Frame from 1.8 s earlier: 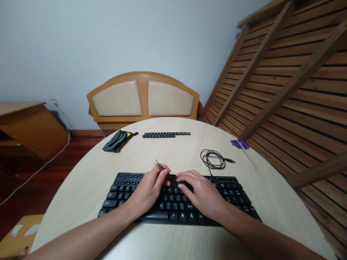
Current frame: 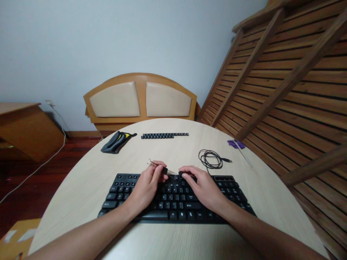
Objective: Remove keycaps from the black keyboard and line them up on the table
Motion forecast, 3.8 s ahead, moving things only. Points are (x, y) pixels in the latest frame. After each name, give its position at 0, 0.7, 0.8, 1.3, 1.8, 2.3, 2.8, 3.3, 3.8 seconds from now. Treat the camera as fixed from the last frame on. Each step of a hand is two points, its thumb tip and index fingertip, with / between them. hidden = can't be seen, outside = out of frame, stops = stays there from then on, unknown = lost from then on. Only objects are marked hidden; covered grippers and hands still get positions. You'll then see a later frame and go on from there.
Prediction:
black keycap: (180, 173) (180, 132) (179, 129) (177, 135) stops
right hand: (184, 174)/(179, 173) (182, 133)/(179, 133) (181, 129)/(179, 129) (178, 137)/(177, 135) (177, 138)/(175, 136) (177, 138)/(175, 136) (179, 145)/(177, 135) (185, 190)/(178, 177) (179, 190)/(177, 182)

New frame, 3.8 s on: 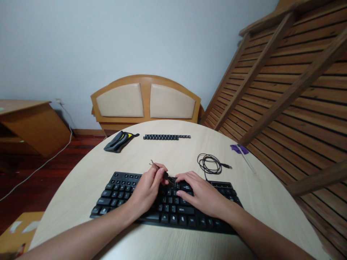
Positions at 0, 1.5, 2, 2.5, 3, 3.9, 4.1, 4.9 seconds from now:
black keycap: (173, 184) (173, 184) (173, 184) (173, 184) (176, 181) (183, 135) (182, 136) (180, 138)
right hand: (178, 193)/(176, 184) (179, 189)/(175, 185) (179, 189)/(176, 186) (179, 188)/(175, 186) (180, 182)/(176, 180) (184, 135)/(184, 135) (183, 137)/(183, 136) (182, 139)/(181, 138)

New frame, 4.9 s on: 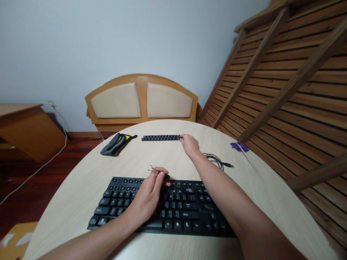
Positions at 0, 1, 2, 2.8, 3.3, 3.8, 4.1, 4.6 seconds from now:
left hand: (162, 172)/(168, 173) (164, 172)/(168, 174) (165, 175)/(169, 177) (165, 175)/(168, 178) (166, 176)/(169, 180) (168, 178)/(172, 181) (165, 177)/(171, 179) (160, 170)/(166, 174)
right hand: (181, 139)/(180, 138) (183, 150)/(180, 142) (182, 196)/(179, 192) stops

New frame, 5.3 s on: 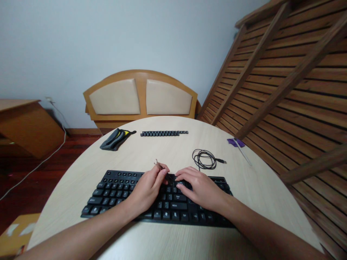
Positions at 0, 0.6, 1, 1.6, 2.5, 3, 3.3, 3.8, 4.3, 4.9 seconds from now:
black keyboard: (161, 196) (161, 196) (161, 196) (161, 196) (161, 196) (161, 196) (161, 196) (161, 196) (161, 196) (150, 202)
wide black keycap: (172, 183) (176, 180) (179, 173) (183, 130) (182, 134) stops
left hand: (165, 169)/(169, 173) (160, 165)/(166, 168) (159, 163)/(164, 165) (161, 165)/(166, 168) (161, 165)/(166, 168) (161, 166)/(166, 169) (162, 166)/(166, 169) (162, 166)/(166, 169) (163, 167)/(166, 169) (163, 170)/(166, 173)
right hand: (179, 185)/(175, 182) (180, 183)/(176, 180) (182, 174)/(178, 173) (183, 129)/(182, 129) (183, 135)/(181, 133) (183, 135)/(180, 133) (183, 135)/(180, 132) (183, 144)/(181, 137) (193, 205)/(184, 177) (176, 200)/(171, 180)

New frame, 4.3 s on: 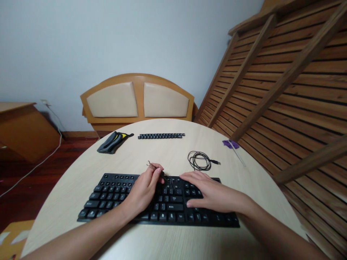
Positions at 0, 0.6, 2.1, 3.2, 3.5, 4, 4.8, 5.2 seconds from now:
black keyboard: (159, 199) (147, 203) stops
black keycap: hidden (172, 185) (172, 185) (172, 185) (172, 185) (172, 185) (174, 185) (182, 157)
left hand: (160, 168)/(163, 170) (160, 171)/(163, 175) (163, 173)/(168, 177) (159, 168)/(164, 172) (163, 171)/(167, 176) (162, 172)/(167, 177) (158, 167)/(164, 171) (161, 168)/(165, 172)
right hand: (189, 205)/(180, 178) (172, 201)/(168, 181) (175, 191)/(172, 189) (175, 190)/(172, 189) (174, 190)/(171, 189) (175, 191)/(172, 189) (176, 186)/(173, 184) (186, 158)/(183, 156)

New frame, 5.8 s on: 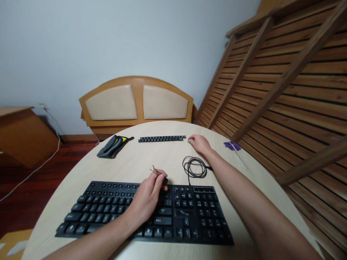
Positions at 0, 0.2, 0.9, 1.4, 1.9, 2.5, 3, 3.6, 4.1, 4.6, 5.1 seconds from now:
wire keycap puller: (165, 181) (164, 180) (165, 181) (165, 181) (165, 180) (167, 182) (169, 188) (167, 186) (168, 187) (168, 187) (165, 183)
left hand: (163, 174)/(167, 177) (163, 174)/(166, 178) (163, 174)/(167, 177) (163, 174)/(167, 178) (164, 175)/(167, 178) (166, 178)/(169, 180) (167, 182)/(169, 188) (168, 181)/(169, 187) (167, 181)/(171, 184) (166, 180)/(171, 185) (163, 176)/(168, 180)
right hand: (190, 141)/(189, 140) (188, 140)/(187, 139) (186, 140)/(185, 138) (186, 140)/(184, 137) (190, 145)/(188, 135) (187, 203)/(182, 191) (183, 206)/(178, 193) (181, 199)/(175, 194) (180, 198)/(175, 194) (179, 198)/(174, 195) (181, 193)/(177, 190)

